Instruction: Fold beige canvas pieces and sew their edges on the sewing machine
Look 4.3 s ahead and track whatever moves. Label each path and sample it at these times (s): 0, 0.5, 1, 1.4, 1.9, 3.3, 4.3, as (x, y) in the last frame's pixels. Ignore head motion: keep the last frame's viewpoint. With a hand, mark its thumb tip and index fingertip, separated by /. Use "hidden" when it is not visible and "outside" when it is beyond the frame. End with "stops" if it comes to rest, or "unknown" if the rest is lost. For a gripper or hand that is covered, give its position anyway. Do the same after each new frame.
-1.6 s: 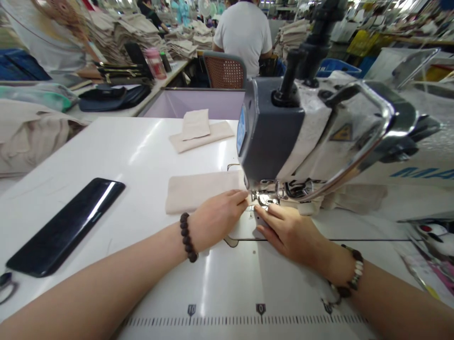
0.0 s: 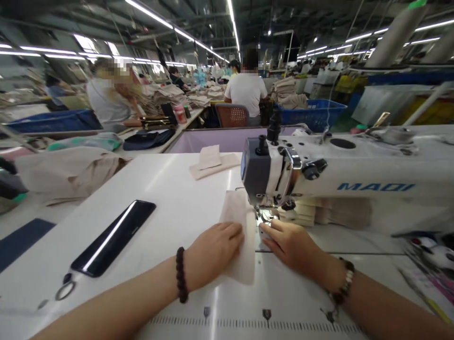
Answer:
folded beige canvas piece: (239, 234) (242, 209) (242, 205) (242, 204) (242, 203) (219, 220) (220, 220)
left hand: (235, 242)/(243, 235) (251, 230)/(253, 221) (252, 226)/(253, 218) (251, 224)/(253, 218) (254, 241)/(257, 239) (261, 243)/(252, 238) (252, 239)/(258, 240)
right hand: (266, 239)/(261, 231) (266, 240)/(263, 237) (265, 235)/(261, 231) (265, 235)/(261, 228) (266, 241)/(263, 238) (268, 231)/(260, 222) (273, 239)/(265, 239)

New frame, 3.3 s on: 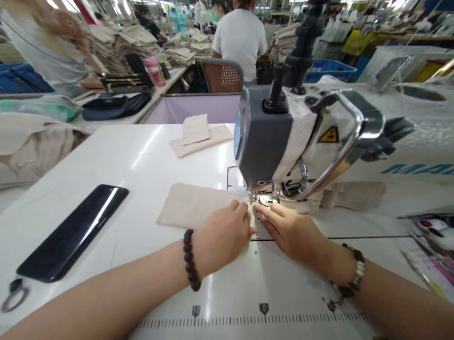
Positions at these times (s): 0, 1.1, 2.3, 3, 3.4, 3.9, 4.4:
folded beige canvas piece: (206, 206) (207, 206) (205, 155) stops
folded beige canvas piece: hidden hidden hidden hidden (345, 193) (333, 307) (249, 275)
left hand: (257, 231)/(246, 224) (246, 227)/(253, 227) (229, 196)/(225, 173) (235, 200)/(236, 189) (235, 199)/(237, 191) (288, 307)/(307, 309) (198, 297)/(213, 296)
right hand: (264, 217)/(255, 207) (270, 227)/(260, 225) (272, 221)/(262, 211) (331, 192)/(330, 182) (343, 189)/(329, 181) outside outside/(313, 323)

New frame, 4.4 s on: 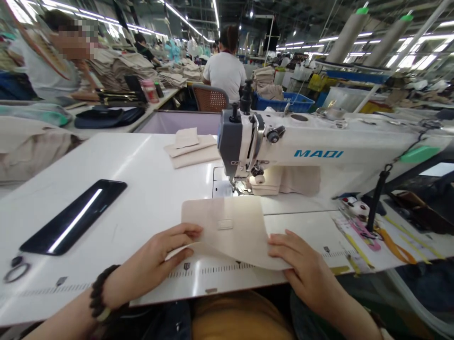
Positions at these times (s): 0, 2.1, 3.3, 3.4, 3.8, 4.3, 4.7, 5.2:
folded beige canvas piece: (227, 233) (224, 233) (217, 232) (218, 233) (227, 229) (221, 231) (212, 232) (219, 201)
left hand: (189, 248)/(200, 251) (184, 231)/(190, 224) (183, 233)/(186, 224) (184, 234)/(186, 225) (192, 232)/(209, 223) (227, 243)/(222, 216) (193, 234)/(183, 208) (218, 208)/(218, 195)
right hand: (292, 267)/(269, 259) (254, 236)/(251, 227) (255, 224)/(248, 223) (255, 225)/(249, 222) (254, 223)/(247, 216) (226, 249)/(224, 223) (228, 246)/(224, 224) (240, 218)/(233, 215)

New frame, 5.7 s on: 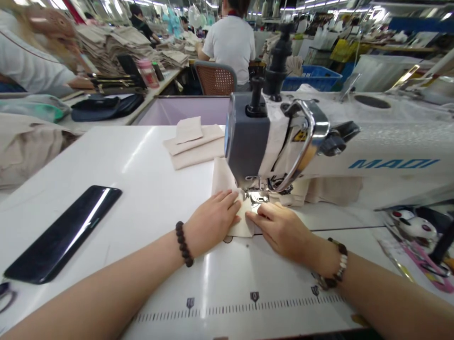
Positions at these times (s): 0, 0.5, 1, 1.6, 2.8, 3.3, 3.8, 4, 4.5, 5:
folded beige canvas piece: (231, 192) (230, 188) (228, 183) (227, 178) (198, 217) (200, 219) (202, 202) (201, 194) (202, 189) (210, 174)
left hand: (240, 216)/(242, 207) (239, 210)/(241, 202) (240, 208)/(240, 201) (240, 217)/(243, 215) (253, 243)/(241, 232) (242, 240)/(243, 241) (237, 220)/(245, 219) (239, 210)/(245, 208) (238, 207)/(245, 201) (189, 188)/(202, 166)
right hand: (259, 221)/(248, 217) (261, 219)/(247, 210) (262, 217)/(247, 206) (262, 218)/(248, 210) (265, 215)/(248, 207) (260, 233)/(254, 238) (262, 218)/(248, 211) (261, 216)/(248, 206) stops

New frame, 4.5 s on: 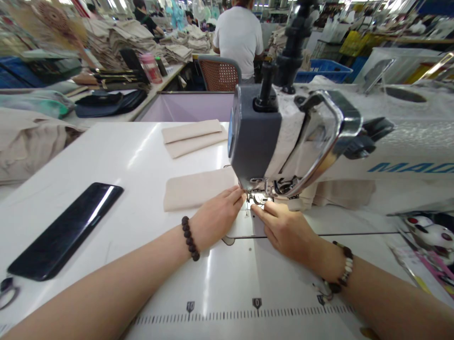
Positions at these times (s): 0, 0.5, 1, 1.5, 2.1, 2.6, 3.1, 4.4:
folded beige canvas piece: (204, 189) (213, 173) (229, 220) (232, 193) (231, 189) (232, 189) (229, 186) (202, 225)
left hand: (241, 208)/(248, 201) (190, 188)/(204, 165) (215, 221)/(224, 209) (246, 220)/(247, 211) (245, 216)/(249, 205) (245, 212)/(248, 204) (246, 223)/(246, 227) (248, 246)/(244, 242)
right hand: (266, 219)/(253, 209) (267, 221)/(253, 209) (269, 219)/(253, 211) (264, 224)/(252, 217) (265, 221)/(251, 211) (266, 221)/(251, 208) (263, 227)/(252, 224) (268, 229)/(259, 231)

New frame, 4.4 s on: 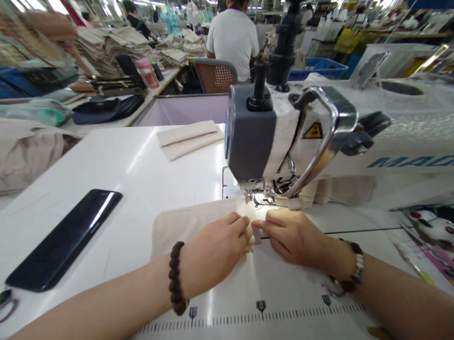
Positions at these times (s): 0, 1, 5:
folded beige canvas piece: (202, 229) (204, 201) (206, 161)
right hand: (269, 229)/(260, 232) (268, 221)/(251, 211) (304, 333)/(287, 323)

